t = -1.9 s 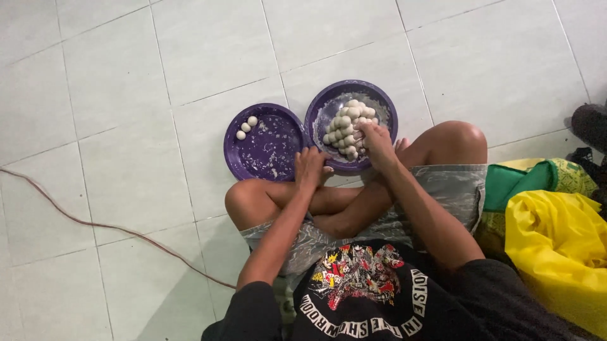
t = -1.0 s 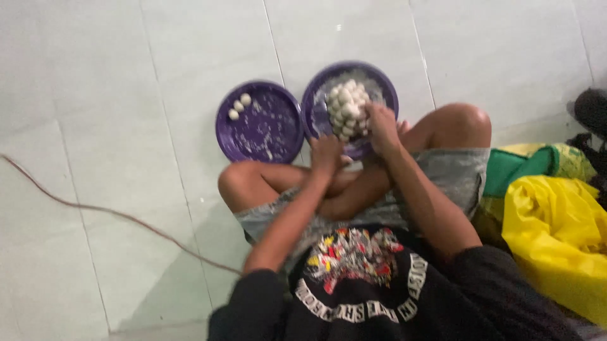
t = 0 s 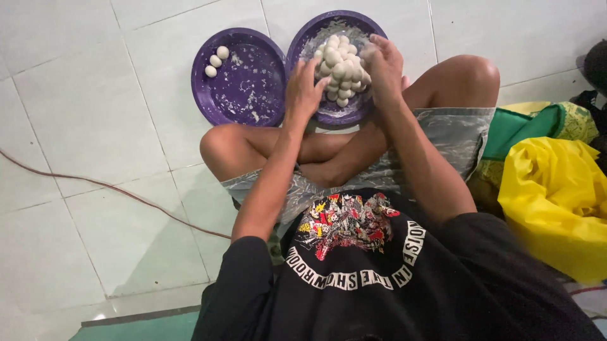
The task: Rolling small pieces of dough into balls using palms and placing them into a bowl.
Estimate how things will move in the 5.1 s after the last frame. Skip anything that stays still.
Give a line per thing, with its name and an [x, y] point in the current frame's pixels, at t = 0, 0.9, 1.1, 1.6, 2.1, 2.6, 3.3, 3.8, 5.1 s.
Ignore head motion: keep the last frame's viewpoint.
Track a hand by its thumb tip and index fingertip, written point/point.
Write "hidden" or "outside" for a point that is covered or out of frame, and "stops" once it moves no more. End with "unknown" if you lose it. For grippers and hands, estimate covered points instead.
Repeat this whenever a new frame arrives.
small white dough ball: [211, 71] [211, 71] [211, 71] [214, 75] [227, 77] [295, 103] [321, 100] hidden hidden
left hand: [329, 78]/[320, 59] [329, 77]/[316, 46] [279, 78]/[262, 57] [236, 83]/[214, 76] [235, 81]/[222, 77] [265, 70]/[261, 60] [301, 73]/[295, 46] [293, 57]/[292, 27] [333, 53]/[331, 36]
right hand: [366, 52]/[370, 36] [349, 40]/[347, 33] [286, 53]/[287, 60] [258, 84]/[254, 79] [272, 79]/[265, 76] [285, 89]/[273, 76] [315, 63]/[296, 58] [324, 73]/[307, 67] [345, 34]/[334, 40]

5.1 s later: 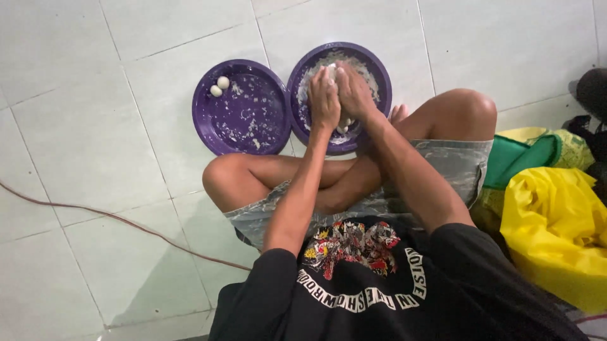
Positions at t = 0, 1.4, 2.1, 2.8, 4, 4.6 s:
small white dough ball: [216, 91] [216, 91] [236, 104] hidden hidden hidden
left hand: [328, 83]/[326, 66] [241, 109]/[217, 94] [237, 103]/[227, 96] [319, 122]/[316, 97] [310, 121]/[291, 88] [295, 129]/[280, 79]
right hand: [339, 68]/[329, 72] [263, 114]/[256, 106] [270, 110]/[262, 103] [313, 131]/[301, 113] [312, 117]/[304, 95] [309, 129]/[301, 101]

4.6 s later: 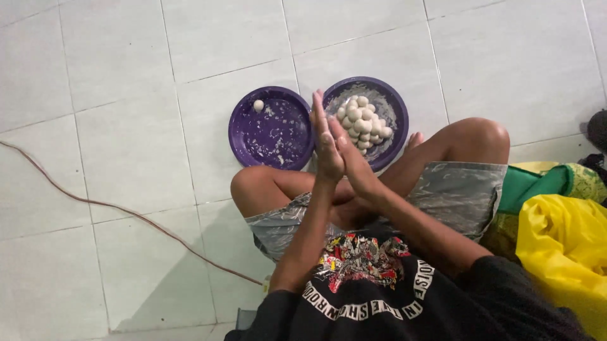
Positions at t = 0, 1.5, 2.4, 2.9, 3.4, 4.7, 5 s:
left hand: [325, 136]/[315, 96] [330, 153]/[329, 99] [338, 140]/[337, 99] [356, 155]/[355, 104] [355, 159]/[354, 110] [336, 153]/[335, 108] [338, 156]/[332, 111]
right hand: [337, 137]/[331, 116] [347, 132]/[341, 105] [352, 133]/[345, 112] [357, 138]/[346, 115] [360, 136]/[349, 118] [351, 117]/[340, 127] [358, 120]/[348, 111]

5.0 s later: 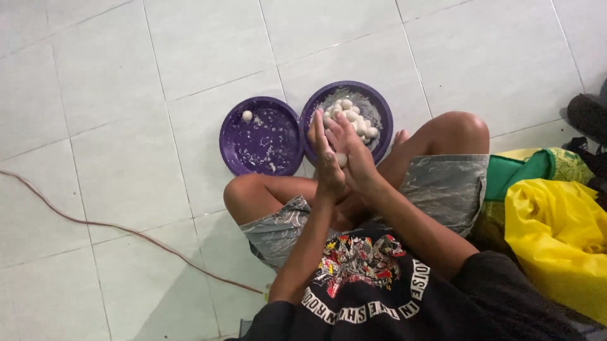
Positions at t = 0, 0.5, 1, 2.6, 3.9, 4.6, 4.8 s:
small white dough ball: [341, 160] [339, 160] [336, 159] [349, 148] hidden hidden [328, 163]
left hand: [322, 154]/[314, 112] [311, 141]/[306, 105] [316, 141]/[311, 108] [338, 133]/[334, 102] [320, 141]/[315, 113] [308, 145]/[304, 112] [315, 146]/[308, 118]
right hand: [340, 119]/[331, 111] [330, 136]/[333, 114] [339, 127]/[336, 108] unknown

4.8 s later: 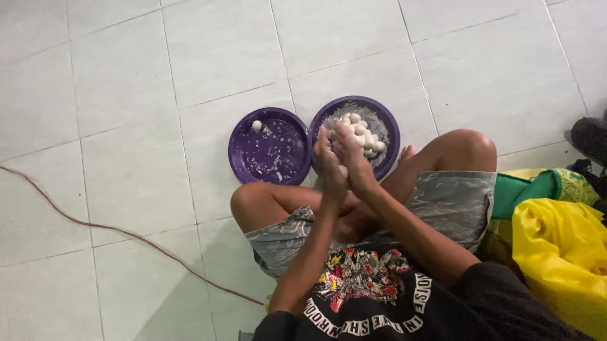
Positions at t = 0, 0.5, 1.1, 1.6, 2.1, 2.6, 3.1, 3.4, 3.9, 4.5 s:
small white dough ball: [343, 171] hidden hidden [355, 164] hidden hidden hidden hidden hidden hidden
left hand: [332, 155]/[325, 126] [330, 148]/[323, 119] [341, 148]/[331, 117] [348, 153]/[339, 118] [343, 149]/[337, 116] [337, 155]/[329, 122] [333, 155]/[324, 125] [329, 153]/[322, 120] [348, 158]/[342, 123] [332, 153]/[324, 123]

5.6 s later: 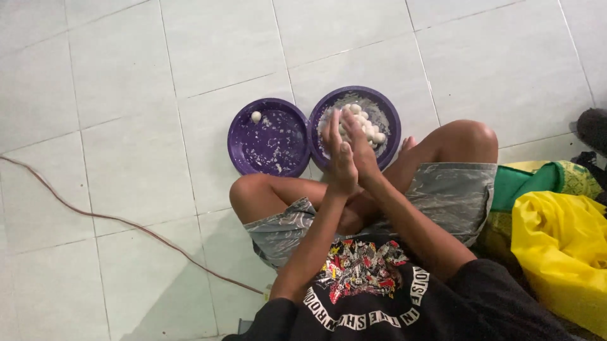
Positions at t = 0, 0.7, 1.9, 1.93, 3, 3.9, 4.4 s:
left hand: [342, 144]/[335, 111] [340, 141]/[328, 109] [329, 143]/[322, 113] [329, 146]/[323, 115] [339, 146]/[330, 115] [325, 139]/[320, 110] [345, 146]/[339, 113]
right hand: [353, 124]/[341, 107] [346, 124]/[336, 116] [343, 130]/[332, 119] [344, 125]/[333, 116] [345, 134]/[330, 120] [343, 131]/[331, 118] [350, 129]/[338, 115]

